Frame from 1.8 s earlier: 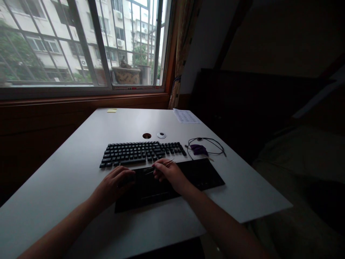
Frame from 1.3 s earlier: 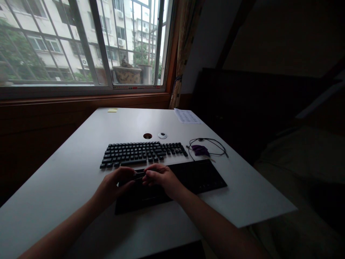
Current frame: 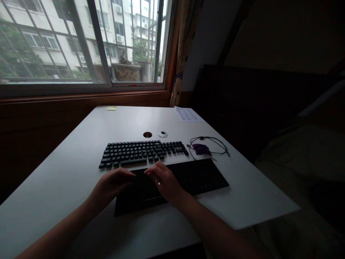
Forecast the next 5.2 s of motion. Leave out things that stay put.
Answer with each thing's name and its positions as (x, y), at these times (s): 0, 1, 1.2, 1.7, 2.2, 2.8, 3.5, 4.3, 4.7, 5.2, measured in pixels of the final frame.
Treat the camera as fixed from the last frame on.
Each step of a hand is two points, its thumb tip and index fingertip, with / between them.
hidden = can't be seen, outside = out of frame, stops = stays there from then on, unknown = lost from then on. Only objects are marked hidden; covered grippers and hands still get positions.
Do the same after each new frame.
wire keycap puller: (156, 178) (173, 165) (179, 159) (179, 160) (178, 160) (174, 164) (173, 165) (167, 161) (163, 162) (163, 161)
black keycap: (146, 175) (164, 163) (172, 159) (170, 159) (170, 158) hidden hidden hidden hidden hidden
left hand: (130, 183)/(132, 178) (129, 180)/(132, 178) (129, 181)/(133, 180) (130, 182)/(135, 182) stops
right hand: (149, 175)/(146, 175) (167, 167)/(164, 163) (175, 160)/(173, 158) (173, 160)/(172, 157) (176, 159)/(172, 156) (170, 161)/(167, 159) (171, 161)/(166, 157) (167, 157)/(162, 152) (161, 159)/(160, 154) (160, 159)/(160, 154)

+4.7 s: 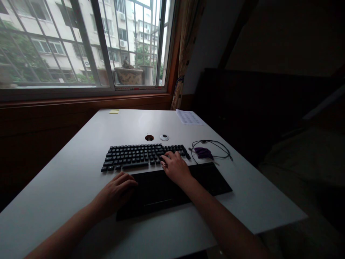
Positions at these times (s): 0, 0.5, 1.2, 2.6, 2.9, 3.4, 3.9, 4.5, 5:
wire keycap puller: (165, 165) (165, 165) (171, 162) (174, 166) (170, 168) (172, 167) (175, 165) (179, 161) (221, 166)
right hand: (163, 163)/(162, 158) (162, 163)/(161, 158) (170, 159)/(166, 154) (172, 163)/(167, 160) (169, 165)/(163, 160) (171, 163)/(165, 159) (173, 163)/(168, 161) (175, 158)/(171, 155) (218, 158)/(214, 167)

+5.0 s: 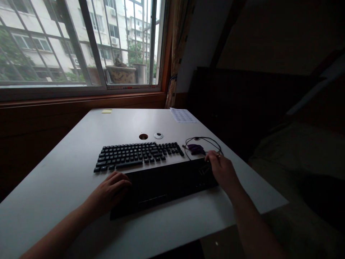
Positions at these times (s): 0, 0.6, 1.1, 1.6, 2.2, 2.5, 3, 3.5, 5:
wire keycap puller: (211, 160) (210, 181) (208, 178) (205, 181) (206, 180) (208, 179) (199, 174) (150, 173) (141, 187)
black keycap: hidden hidden hidden hidden hidden (194, 186) (184, 179) (134, 179) (130, 194)
left hand: (127, 188)/(131, 187) (126, 188)/(131, 187) (126, 188)/(131, 187) (126, 188)/(132, 186) (126, 188)/(131, 187) (127, 189)/(131, 187) (127, 188)/(132, 185) (128, 189)/(132, 179) (129, 193)/(132, 189)
right hand: (209, 153)/(206, 162) (199, 179)/(203, 189) (198, 176)/(200, 185) (196, 178)/(196, 184) (195, 178)/(200, 185) (197, 177)/(201, 184) (188, 171)/(189, 178) (143, 174)/(145, 173) (139, 183)/(140, 184)

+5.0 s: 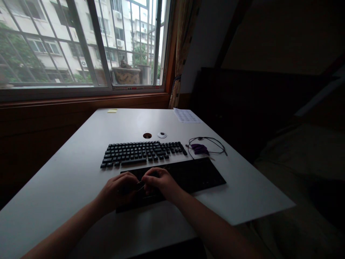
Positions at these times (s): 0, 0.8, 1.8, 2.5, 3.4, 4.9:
wire keycap puller: (146, 183) (160, 177) (173, 166) (179, 158) (179, 163) (172, 164)
black keycap: (135, 189) (150, 175) (163, 162) (173, 157) (172, 157) hidden
right hand: (144, 178)/(144, 180) (152, 171)/(150, 177) (166, 164)/(165, 161) (176, 159)/(173, 157) (175, 159)/(172, 156) (169, 161)/(166, 156)

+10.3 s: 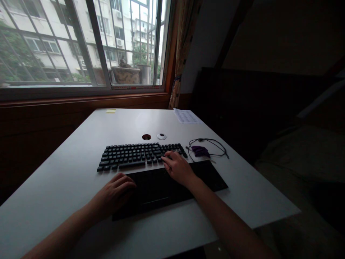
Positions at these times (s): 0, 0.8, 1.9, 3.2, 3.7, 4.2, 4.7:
wire keycap puller: (169, 167) (167, 168) (178, 166) (176, 166) stops
right hand: (166, 164)/(161, 158) (166, 165)/(158, 161) (175, 162)/(170, 158) (173, 163)/(169, 159) (171, 164)/(168, 159) stops

